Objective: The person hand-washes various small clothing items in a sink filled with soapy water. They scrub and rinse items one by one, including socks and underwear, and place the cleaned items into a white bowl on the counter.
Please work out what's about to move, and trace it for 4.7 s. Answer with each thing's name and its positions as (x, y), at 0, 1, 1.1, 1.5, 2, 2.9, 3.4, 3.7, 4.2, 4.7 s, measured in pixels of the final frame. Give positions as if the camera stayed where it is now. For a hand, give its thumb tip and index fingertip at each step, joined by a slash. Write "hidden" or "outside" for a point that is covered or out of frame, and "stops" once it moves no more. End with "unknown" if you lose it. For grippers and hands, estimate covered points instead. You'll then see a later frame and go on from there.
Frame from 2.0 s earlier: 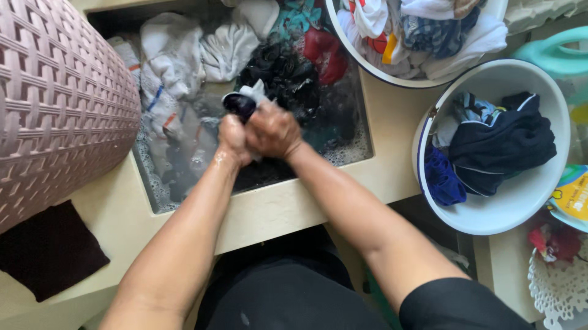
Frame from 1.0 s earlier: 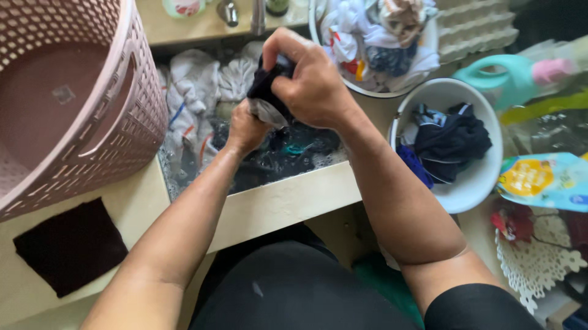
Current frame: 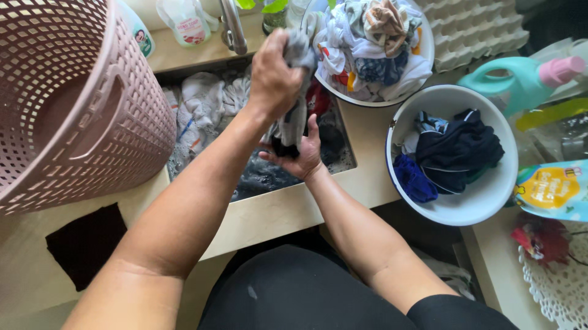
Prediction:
light grey and navy underwear: (294, 101) (260, 122) (260, 123) (264, 152) (376, 112) (431, 150) stops
dark grey underwear: hidden hidden hidden hidden hidden (274, 111) (257, 109) (254, 117) (271, 122) (264, 133)
left hand: (306, 55)/(296, 45) (259, 97)/(259, 91) (262, 96)/(259, 93) (271, 116)/(268, 114) (268, 162)/(256, 156) (257, 71)/(262, 87) (235, 45)/(239, 52) (213, 60)/(205, 45) (241, 114)/(232, 110) (245, 110)/(240, 93)
right hand: (317, 116)/(272, 115) (255, 116)/(250, 123) (252, 119)/(250, 125) (256, 141)/(261, 137) (357, 134)/(385, 103) (272, 145)/(278, 132) (260, 155)/(272, 119) (279, 124)/(279, 112) (297, 119)/(279, 77) (281, 119)/(281, 98)

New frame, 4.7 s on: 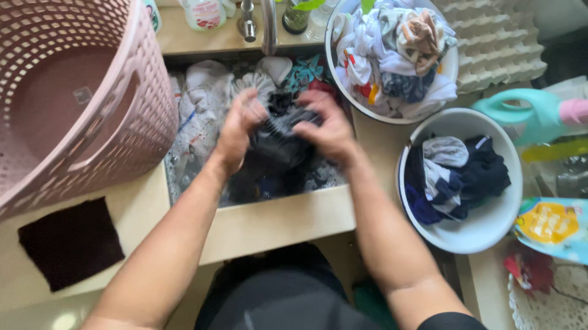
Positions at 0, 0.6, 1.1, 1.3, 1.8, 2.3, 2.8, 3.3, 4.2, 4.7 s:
dark grey underwear: (280, 142) (257, 166) (264, 145) (261, 156) (253, 138) (252, 146) (245, 124) (272, 143) (267, 138) (260, 132)
left hand: (264, 115)/(258, 95) (255, 138)/(253, 142) (250, 112)/(266, 114) (257, 114)/(267, 118) (243, 118)/(227, 101) (239, 133)/(255, 136) (234, 123)/(249, 125) (250, 122)/(265, 133) (225, 151)/(231, 147) (248, 131)/(263, 134)
right hand: (300, 128)/(302, 107) (267, 141)/(271, 141) (255, 87)/(260, 98) (244, 111)/(252, 117) (270, 125)/(281, 101) (246, 133)/(259, 127) (235, 140)/(249, 144) (302, 123)/(303, 122) (308, 125)/(303, 98) (264, 135)/(272, 118)

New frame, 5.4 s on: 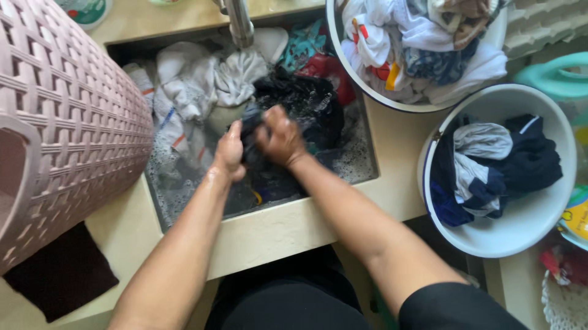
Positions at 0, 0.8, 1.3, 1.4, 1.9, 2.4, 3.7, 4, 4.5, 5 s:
dark grey underwear: (254, 142) (253, 129) (250, 128) (259, 123) (256, 131) (263, 131) (232, 131) (231, 129) (272, 154) (347, 205)
left hand: (237, 121)/(251, 124) (223, 112)/(253, 109) (247, 115)/(262, 117) (250, 117)/(257, 119) (250, 108)/(259, 113) (248, 118)/(266, 118) (225, 120)/(247, 115) (228, 119)/(239, 121) (291, 142)/(263, 105) (303, 180)/(320, 139)
right hand: (252, 127)/(254, 113) (204, 172)/(203, 163) (250, 128)/(254, 121) (267, 116)/(265, 107) (264, 93)/(270, 90) (253, 114)/(258, 115) (235, 147)/(230, 131) (245, 151)/(239, 137) (282, 127)/(280, 114) (390, 133)/(379, 109)

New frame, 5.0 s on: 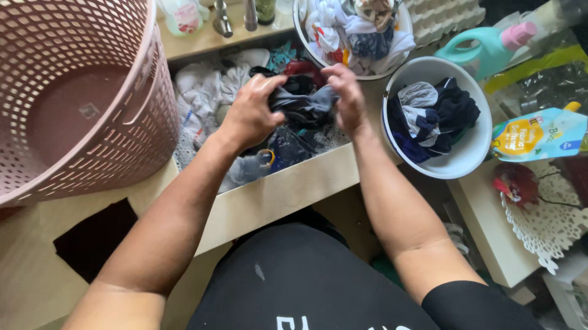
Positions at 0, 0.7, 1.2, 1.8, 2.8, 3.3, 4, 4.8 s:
dark grey underwear: (303, 101) (293, 82) (281, 107) (277, 116) (418, 84) (415, 91) stops
dark maroon square cloth: (94, 238) (94, 238) (94, 238) (94, 238) (94, 238) (170, 219) (311, 167) (81, 227)
left hand: (280, 114)/(285, 78) (321, 31)/(320, 7) (285, 120)/(285, 110) (289, 86)/(290, 81) (167, 154)/(153, 149) (196, 217)/(181, 195) (335, 194)/(342, 174) (149, 195)/(119, 189)
right hand: (333, 82)/(325, 72) (278, 113)/(274, 96) (287, 97)/(264, 104) (273, 115)/(269, 117) (411, 109)/(430, 67) (332, 164)/(336, 140) (340, 182)/(343, 166) (278, 157)/(285, 125)

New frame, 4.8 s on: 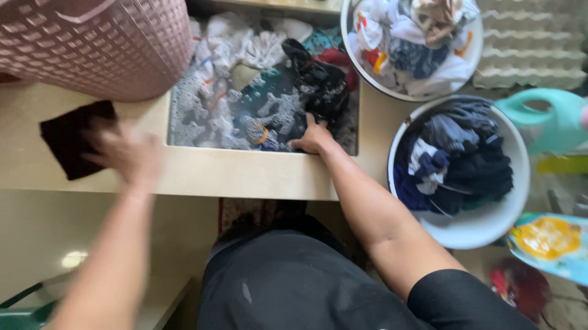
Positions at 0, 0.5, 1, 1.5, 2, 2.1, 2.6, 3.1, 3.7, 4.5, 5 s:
black underwear: (322, 87) (322, 87) (329, 101) (340, 99) (397, 79) (393, 81) (318, 82) (302, 117) (280, 143) (289, 130) (277, 133)
charcoal and teal garment: (299, 136) (295, 125) (265, 129) (222, 110) stops
left hand: (149, 132)/(123, 116) (297, 137)/(295, 106) (232, 118)/(225, 109) (320, 106)/(322, 85) (295, 102)/(305, 97) (285, 76)/(298, 77) (327, 60)/(315, 50) (288, 87)/(287, 78) (281, 82)/(294, 83) (298, 73)/(301, 87) (281, 80)/(291, 83)
right hand: (292, 144)/(311, 114) (305, 132)/(302, 122) (341, 104)/(346, 114) (335, 37)/(340, 62) outside outside (305, 81)/(325, 51) (329, 92)/(332, 91) (284, 82)/(292, 82) (301, 94)/(308, 94) (279, 86)/(286, 80)

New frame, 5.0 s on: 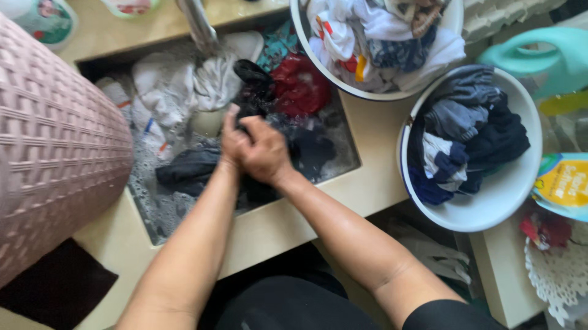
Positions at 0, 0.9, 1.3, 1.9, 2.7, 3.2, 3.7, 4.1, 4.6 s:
black underwear: (257, 160) (266, 127) (308, 98) (271, 166) (273, 162) (267, 152) (266, 126) (246, 130) (257, 137)
left hand: (242, 116)/(253, 109) (251, 122)/(267, 125) (260, 138)/(281, 125) (265, 147)/(255, 138) (259, 130)/(271, 127) (262, 139)/(259, 134) (244, 121)/(266, 119) (245, 119)/(264, 125) (234, 121)/(260, 126)
right hand: (245, 133)/(250, 121) (265, 95)/(277, 78) (367, 71)/(375, 44) (279, 144)/(272, 133) (252, 125)/(264, 116) (277, 132)/(273, 124) (236, 157)/(243, 144) (245, 150)/(251, 136) (260, 135)/(258, 128)

